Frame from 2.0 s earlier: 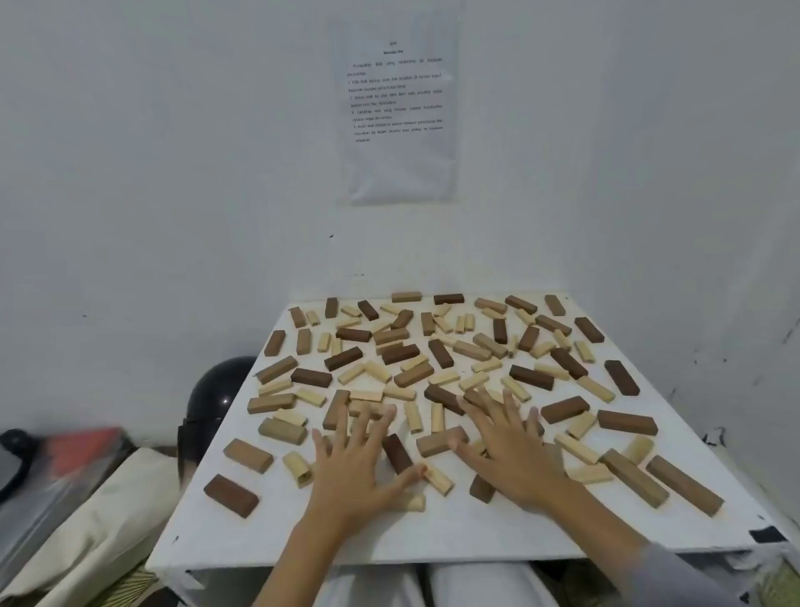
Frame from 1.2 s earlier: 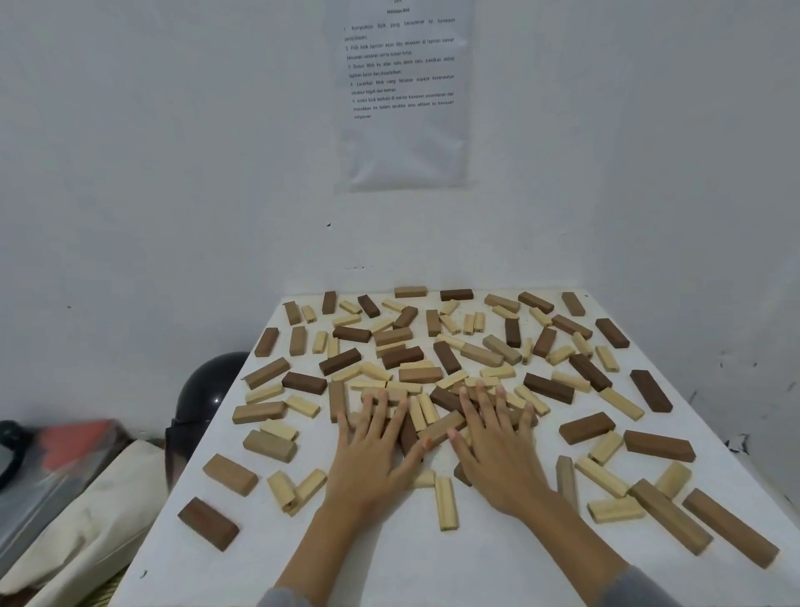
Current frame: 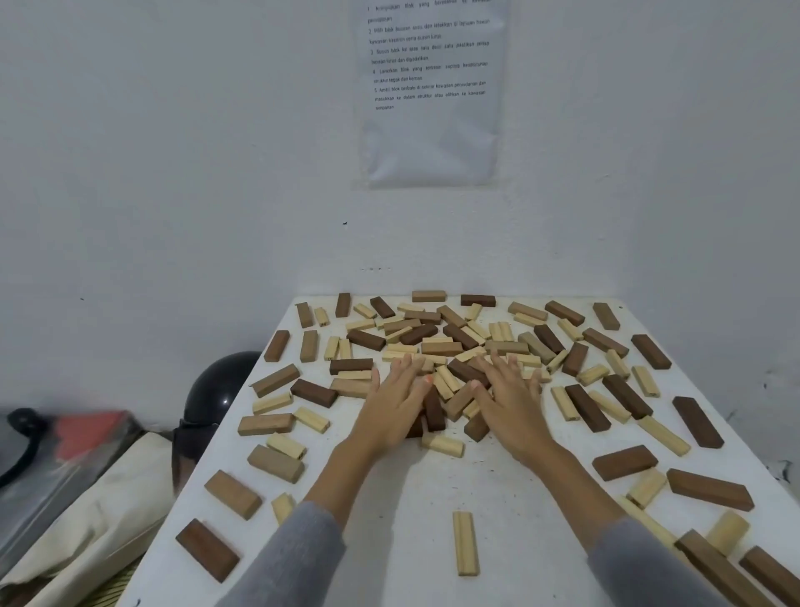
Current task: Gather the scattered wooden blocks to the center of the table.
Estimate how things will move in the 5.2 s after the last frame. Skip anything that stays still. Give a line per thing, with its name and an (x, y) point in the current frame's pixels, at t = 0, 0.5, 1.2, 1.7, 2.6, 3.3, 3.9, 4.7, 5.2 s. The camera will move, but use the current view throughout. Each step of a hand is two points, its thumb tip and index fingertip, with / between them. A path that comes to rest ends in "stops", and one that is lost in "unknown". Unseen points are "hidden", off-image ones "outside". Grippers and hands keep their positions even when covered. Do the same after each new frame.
reddish brown wooden block: (208, 549) (187, 540) hidden hidden (302, 394) stops
handful of grey-brown and pale blocks: hidden hidden hidden hidden hidden (345, 392) (392, 357) (473, 338) (469, 325)
handful of brown wooden blocks: hidden hidden hidden hidden (307, 357) (306, 357) (319, 350) (420, 318) (434, 322)
left hand: (424, 375)/(426, 354) (316, 499)/(280, 427) (339, 450)/(314, 394) (361, 412)/(337, 365) (296, 354)/(295, 333) (327, 375)/(319, 357) (338, 357)/(315, 326) (439, 333)/(417, 298) (436, 328)/(427, 307)
right hand: (474, 376)/(478, 348) (382, 481)/(393, 414) (389, 423)/(396, 402) (395, 398)/(403, 398) (322, 425)/(333, 390) (334, 402)/(345, 381) (377, 369)/(392, 343) (455, 345)/(484, 326) (456, 321)/(457, 306)

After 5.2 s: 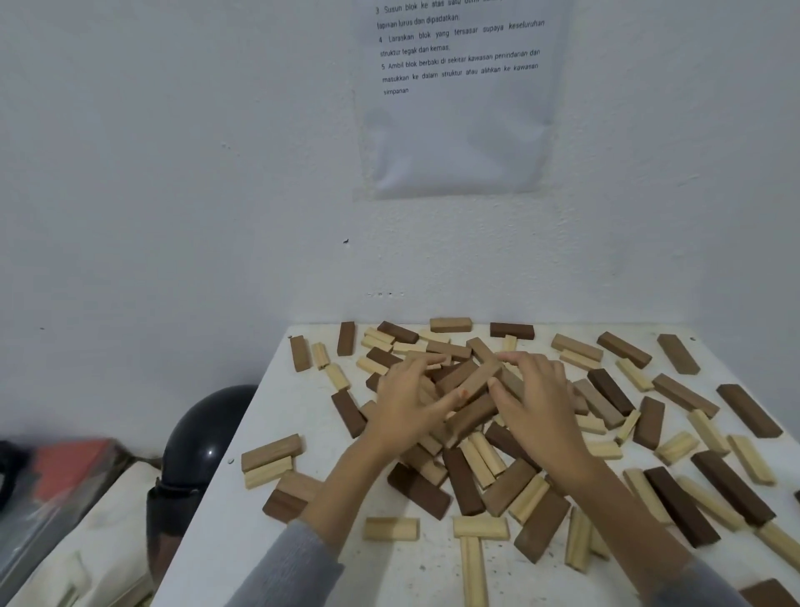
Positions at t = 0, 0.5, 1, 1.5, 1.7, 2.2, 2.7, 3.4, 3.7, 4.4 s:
reddish brown wooden block: (282, 507) (282, 507) (284, 538) (356, 471) (420, 424) (463, 391) hidden hidden hidden hidden
tan wooden block: (300, 487) (300, 487) (314, 509) (382, 437) (440, 397) (477, 367) hidden hidden hidden hidden
handful of pale, dark and tan blocks: hidden (406, 493) (401, 515) (468, 436) (507, 385) (516, 374) (524, 365) stops
pair of brown wooden blocks: (324, 345) (324, 345) (324, 345) (324, 345) (324, 345) (324, 345) (324, 345) (337, 334) (334, 334) (336, 344)
handful of pale and dark blocks: hidden hidden hidden hidden hidden (383, 348) (383, 348) (377, 342) (375, 342) (382, 325)
left hand: (469, 390)/(454, 355) (305, 549)/(315, 426) (317, 545)/(317, 495) (387, 470)/(377, 428) (449, 429)/(431, 394) (488, 399)/(471, 364) (344, 345)/(314, 323) (357, 339)/(312, 313) (345, 344)/(313, 314) (348, 355)/(322, 319)
right hand: (493, 375)/(493, 353) (370, 520)/(377, 440) (374, 544)/(384, 471) (439, 457)/(468, 400) (481, 391)/(517, 362) (514, 357)/(524, 346) (408, 346)/(414, 317) (355, 364)/(374, 308) (358, 367)/(373, 306) (360, 351)/(383, 287)

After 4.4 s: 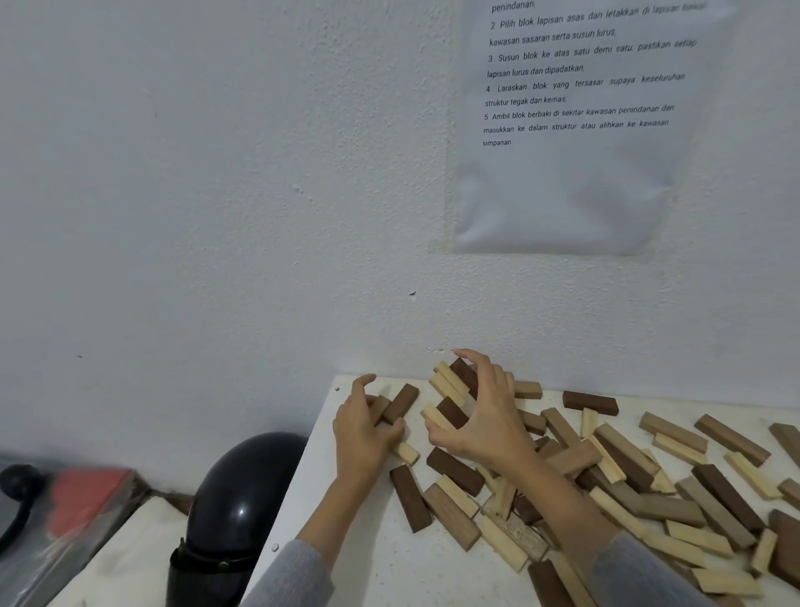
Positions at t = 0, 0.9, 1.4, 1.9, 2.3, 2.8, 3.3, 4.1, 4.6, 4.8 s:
pair of brown wooden blocks: (391, 405) (569, 459) hidden hidden hidden hidden hidden hidden hidden hidden
handful of pale and dark blocks: (451, 394) (629, 457) hidden hidden hidden hidden hidden hidden hidden hidden
handful of dark and pale blocks: hidden (404, 483) (406, 488) (403, 477) (404, 486) (401, 507) (427, 501) (571, 484) hidden hidden
handful of tan, pale and dark blocks: (455, 496) (455, 496) (452, 495) (449, 480) (461, 465) (489, 477) (536, 480) (650, 506) hidden hidden
handful of dark brown blocks: hidden hidden hidden hidden hidden hidden hidden (572, 606) (559, 606) (555, 605)
left hand: (404, 419)/(377, 376) (579, 472)/(557, 418) (443, 507)/(407, 427) (418, 519)/(411, 427) (427, 523)/(415, 459) (423, 532)/(406, 475) (454, 528)/(435, 471) (575, 506)/(563, 464) outside/(578, 561) outside/(586, 561)
right hand: (425, 423)/(453, 350) (607, 475)/(622, 436) (468, 515)/(462, 447) (431, 506)/(445, 436) (437, 496)/(465, 425) (467, 517)/(494, 439) (514, 515)/(546, 449) (664, 519)/(653, 488) outside/(620, 591) outside/(621, 596)

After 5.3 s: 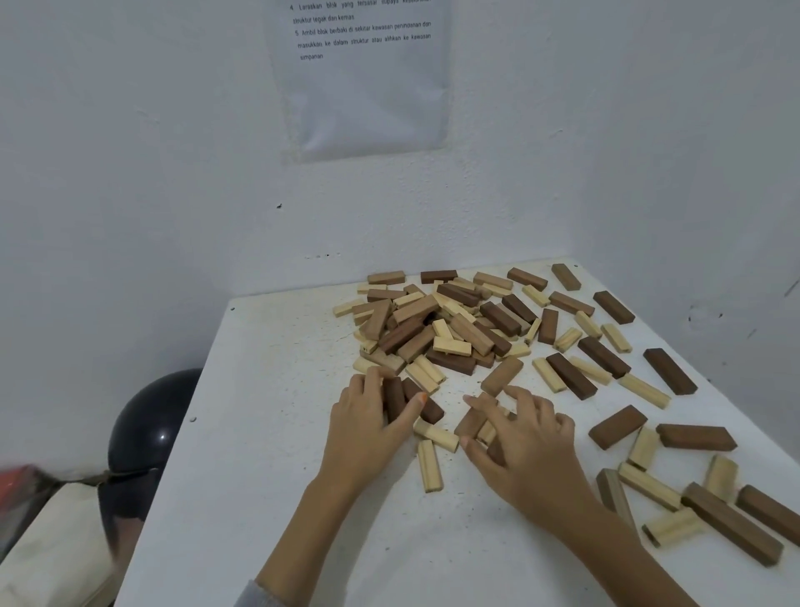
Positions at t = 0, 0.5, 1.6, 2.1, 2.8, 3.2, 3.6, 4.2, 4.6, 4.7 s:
handful of dark brown blocks: (400, 399) (383, 399) (407, 395) (398, 359) (419, 308) (404, 308) hidden hidden hidden hidden
handful of tan and pale blocks: (481, 423) (493, 417) (488, 406) (477, 349) (441, 284) hidden hidden hidden hidden hidden
tan wooden block: (386, 278) (386, 278) (386, 278) (386, 278) (386, 278) (386, 278) (388, 277) (372, 283) stops
dark brown wooden block: (439, 277) (439, 277) (439, 277) (439, 277) (439, 277) (439, 277) (434, 276) (427, 268) (413, 266) (406, 272)
left hand: (423, 393)/(400, 374) (396, 402)/(370, 362) (429, 400)/(380, 356) (424, 368)/(380, 318) (438, 307)/(411, 269) (383, 274)/(390, 253) (363, 287)/(383, 273) (382, 297)/(374, 269) (375, 294)/(370, 270) (374, 296)/(369, 269)
right hand: (468, 446)/(475, 425) (499, 436)/(487, 377) (465, 406)/(520, 354) (453, 367)/(496, 315) (434, 284)/(437, 277) (447, 262)/(433, 259) (442, 279)/(423, 275) (430, 274)/(417, 262) (411, 265)/(409, 255) (402, 271)/(401, 262)

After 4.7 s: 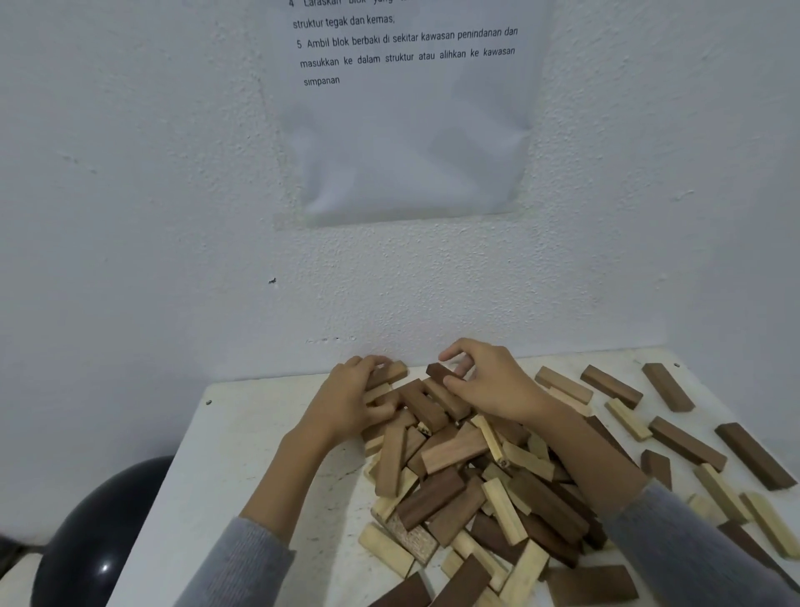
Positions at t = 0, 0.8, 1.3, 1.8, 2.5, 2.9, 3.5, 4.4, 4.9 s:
tan wooden block: (388, 374) (369, 378) (344, 376) (345, 389) (448, 446) (453, 450) hidden hidden hidden
dark brown wooden block: (444, 374) (425, 380) (423, 373) (427, 359) (520, 429) (508, 427) hidden hidden hidden
left hand: (396, 399)/(392, 356) (380, 413)/(371, 366) (366, 415)/(349, 367) (372, 432)/(355, 377) (488, 505)/(456, 423) (496, 523)/(447, 421) outside outside outside
right hand: (438, 374)/(436, 357) (409, 403)/(415, 363) (412, 386)/(416, 381) (413, 387)/(410, 369) (498, 447)/(488, 426) (499, 464)/(487, 416) outside outside outside

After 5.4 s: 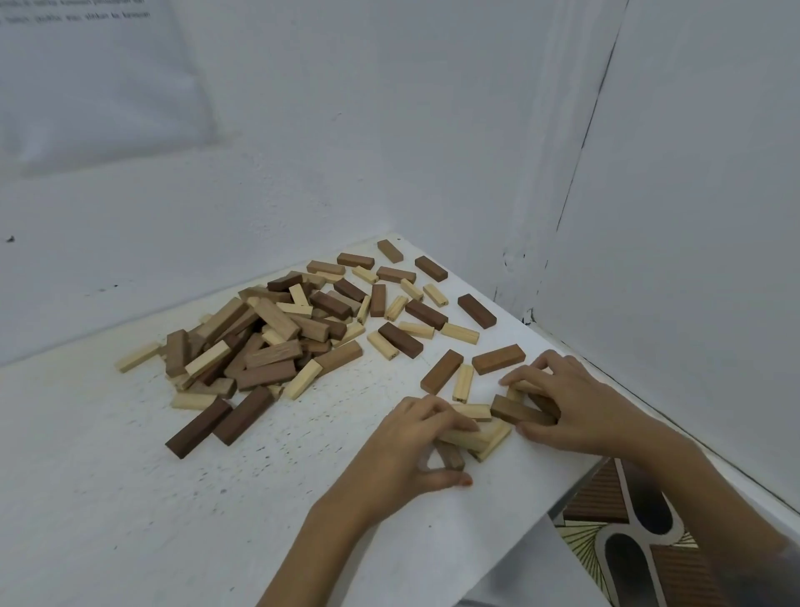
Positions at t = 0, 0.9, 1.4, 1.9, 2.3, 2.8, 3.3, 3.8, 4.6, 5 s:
pale wooden block: (465, 439) (343, 369) hidden hidden hidden hidden hidden hidden hidden hidden
handful of pale and long brown blocks: (525, 405) (398, 342) (263, 289) (268, 313) (268, 310) hidden hidden hidden hidden hidden
handful of pale wooden blocks: hidden (452, 431) (452, 431) (452, 431) (452, 431) (452, 431) (461, 430) (454, 410) (409, 410) (349, 385)
handful of brown and pale blocks: (468, 370) (468, 370) (468, 370) (468, 370) (468, 370) (468, 370) (471, 369) (464, 369) (437, 366) (403, 354)
left hand: (475, 475)/(482, 425) (349, 386)/(341, 353) (252, 320)/(234, 297) (229, 304)/(194, 271) (218, 294)/(203, 266) (303, 313)/(298, 280) (484, 459)/(452, 344) (477, 428)/(453, 347) (426, 433)/(421, 378) (367, 413)/(352, 360)
right hand: (512, 420)/(495, 378) (383, 368)/(381, 336) (248, 302)/(255, 278) (252, 280)/(249, 268) (266, 267)/(252, 255) (357, 278)/(330, 281) (492, 368)/(464, 347) (506, 378)/(451, 342) (435, 378)/(428, 349) (409, 378)/(401, 346)

